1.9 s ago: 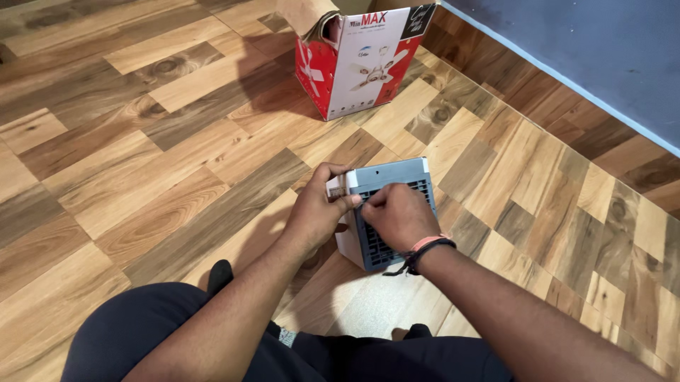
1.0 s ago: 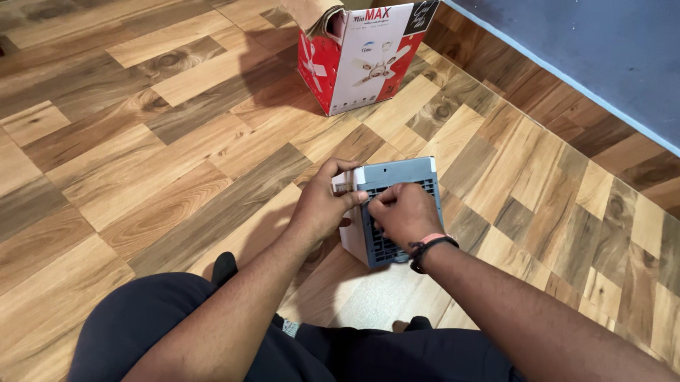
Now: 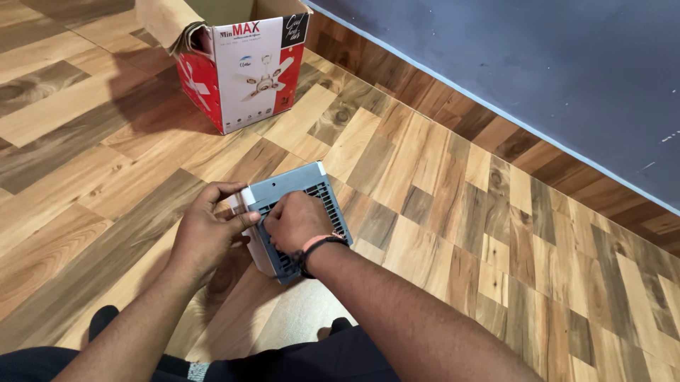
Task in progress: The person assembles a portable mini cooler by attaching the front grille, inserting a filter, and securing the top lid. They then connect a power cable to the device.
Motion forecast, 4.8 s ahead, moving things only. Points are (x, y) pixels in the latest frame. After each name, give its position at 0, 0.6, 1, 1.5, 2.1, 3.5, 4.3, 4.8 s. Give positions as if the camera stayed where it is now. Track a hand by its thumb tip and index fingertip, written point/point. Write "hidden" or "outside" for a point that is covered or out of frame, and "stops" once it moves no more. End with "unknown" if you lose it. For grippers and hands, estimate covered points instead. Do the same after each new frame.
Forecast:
grey and white mini air cooler: (292, 221) (292, 222) (299, 223) (298, 227) (301, 229) (278, 216) (277, 236) (277, 232)
translucent grey lid flap: hidden hidden hidden hidden hidden (240, 182) (262, 175) (256, 172)
left hand: (255, 216)/(245, 191) (254, 217)/(247, 190) (266, 221)/(253, 192) (258, 222)/(253, 192) (270, 230)/(262, 198) (288, 250)/(270, 216) (256, 221)/(260, 201) (254, 218)/(255, 202)
right hand: (269, 220)/(273, 224) (266, 222)/(268, 216) (270, 226)/(277, 221) (274, 231)/(277, 225) (279, 237)/(286, 232) (304, 208)/(304, 215) (277, 218)/(287, 191) (275, 215)/(284, 197)

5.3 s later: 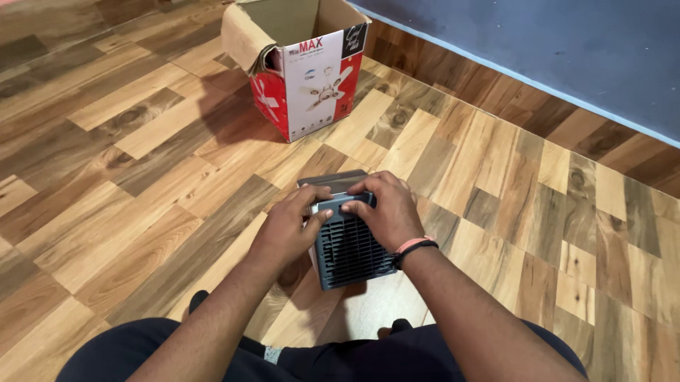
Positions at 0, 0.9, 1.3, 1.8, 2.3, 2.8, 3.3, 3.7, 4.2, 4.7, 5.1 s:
grey and white mini air cooler: (348, 230) (346, 227) (338, 223) (330, 218) (315, 204) (301, 218) (308, 239) (296, 232) (276, 240) (282, 232) (282, 232)
translucent grey lid flap: (331, 176) hidden hidden hidden (337, 164) (338, 204) (335, 242) (304, 240) (282, 228) (281, 224) (291, 223)
left hand: (330, 210)/(329, 193) (320, 204)/(322, 185) (329, 208)/(305, 169) (319, 206)/(294, 169) (318, 241)/(270, 164) (262, 267)/(279, 179) (292, 284)/(329, 203) (275, 244)/(320, 223) (258, 240)/(259, 224) (240, 229)/(243, 218) (255, 225)/(254, 216)
right hand: (344, 205)/(353, 190) (371, 196)/(379, 170) (371, 217)/(384, 182) (358, 215)/(373, 177) (321, 234)/(325, 205) (336, 216)/(348, 189) (331, 235)/(339, 244) (316, 237)/(310, 248) (312, 227)/(319, 217) (316, 228)/(316, 222) (325, 225)/(326, 222)

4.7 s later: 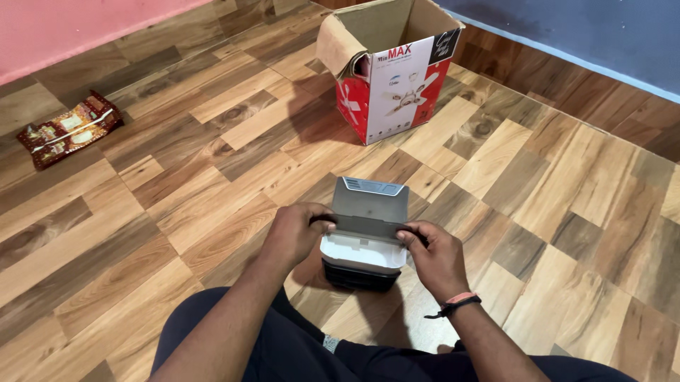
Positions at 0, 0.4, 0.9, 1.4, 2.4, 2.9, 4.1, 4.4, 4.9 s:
grey and white mini air cooler: (365, 233) (365, 233) (411, 238) (409, 239) (418, 242) (420, 248) (432, 251) (432, 241) (401, 241)
translucent grey lid flap: (367, 227) (376, 227) (395, 247) (393, 235) (389, 241) (384, 239) (480, 224) (518, 233) (501, 220)
left hand: (331, 227)/(333, 217) (343, 225)/(343, 216) (385, 250)/(394, 238) (386, 248)/(388, 233) (382, 250)/(381, 236) (383, 248)/(380, 233) (433, 278)/(458, 222) (441, 251)/(455, 204) (410, 220)/(413, 190)
right hand: (400, 235)/(400, 230) (408, 233)/(409, 230) (403, 249)/(401, 240) (397, 238)/(402, 238) (404, 243)/(393, 238) (394, 242)/(393, 243) (470, 226)/(462, 218) (520, 216)/(507, 203) (494, 205)/(486, 194)

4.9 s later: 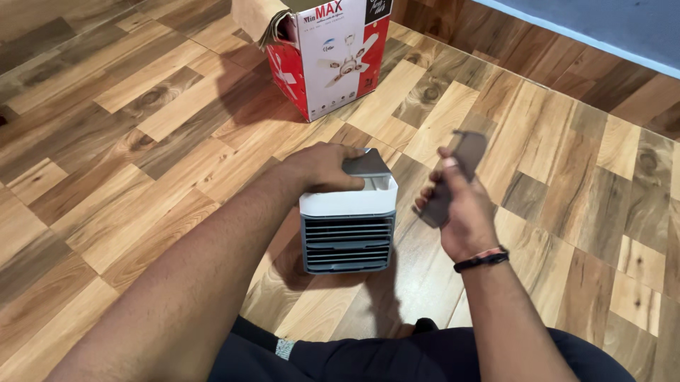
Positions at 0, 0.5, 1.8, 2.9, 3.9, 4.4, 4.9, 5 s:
grey and white mini air cooler: (348, 212) (345, 219) (336, 219) (349, 221) stops
translucent grey lid flap: (452, 178) (409, 187) (395, 205) (363, 210) (430, 175) (419, 186) (398, 212) (380, 212)
left hand: (356, 188)/(358, 153) (352, 188)/(351, 153) (303, 208)/(315, 163) (327, 209)/(335, 167) (318, 209)/(327, 167) stops
right hand: (443, 162)/(435, 150) (375, 208)/(383, 174) (370, 226)/(375, 207) (377, 223)/(362, 208) (471, 181)/(461, 168) (455, 194)/(445, 179) (435, 223)/(408, 203) (407, 225)/(385, 205)

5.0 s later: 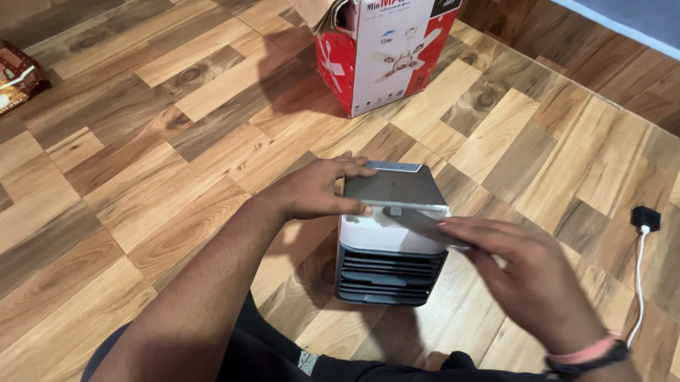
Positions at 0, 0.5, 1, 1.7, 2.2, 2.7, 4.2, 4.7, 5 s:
grey and white mini air cooler: (391, 232) (396, 232) (396, 233) (396, 231) (396, 230) (400, 228) (403, 223) (402, 230) (402, 230)
translucent grey lid flap: (433, 228) (516, 252) (494, 263) (459, 281) (459, 281) (459, 281) (470, 216) (469, 196) (444, 202)
left hand: (367, 216)/(374, 173) (366, 221)/(377, 175) (373, 222)/(380, 177) (373, 221)/(381, 174) (371, 225)/(385, 175) (365, 222)/(383, 175) (372, 234)/(387, 176) (406, 218)/(388, 189) (402, 202)/(420, 199)
right hand: (466, 248)/(444, 223) (531, 234)/(532, 206) (385, 275)/(391, 235) (401, 289)/(380, 223) (398, 291)/(383, 220) (390, 286)/(379, 221) (481, 229)/(475, 222) (490, 223)/(482, 186) (478, 252)/(455, 212)

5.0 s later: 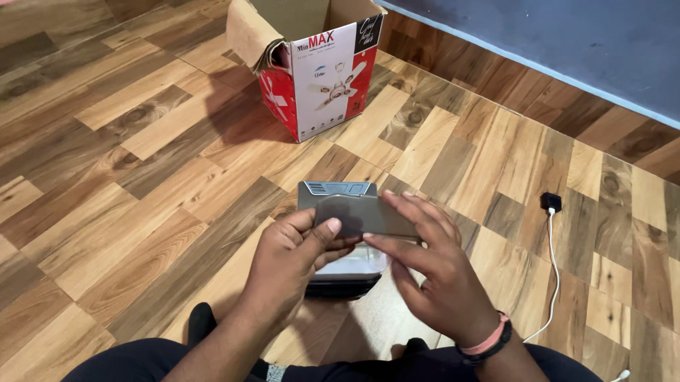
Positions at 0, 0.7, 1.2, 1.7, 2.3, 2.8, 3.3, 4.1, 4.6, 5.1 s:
translucent grey lid flap: (367, 218) (413, 238) (359, 233) (343, 221) (369, 230) (357, 229) (353, 232) (344, 246) (345, 255) (342, 251)
left hand: (333, 222)/(349, 218) (355, 256)/(352, 207) (351, 250)/(352, 233) (326, 223)/(342, 234) (316, 231)/(315, 203) (313, 249)/(304, 206) (307, 235)/(310, 217) (299, 249)/(303, 242) (294, 258)/(305, 250) (298, 260)/(301, 248)
right hand: (399, 257)/(374, 225) (419, 258)/(432, 256) (422, 247)/(415, 241) (375, 281)/(371, 264) (427, 229)/(428, 206) (394, 256)/(403, 216) (396, 252)/(392, 238) (395, 256)/(389, 244) (393, 258)/(387, 249) (386, 258)/(381, 249)

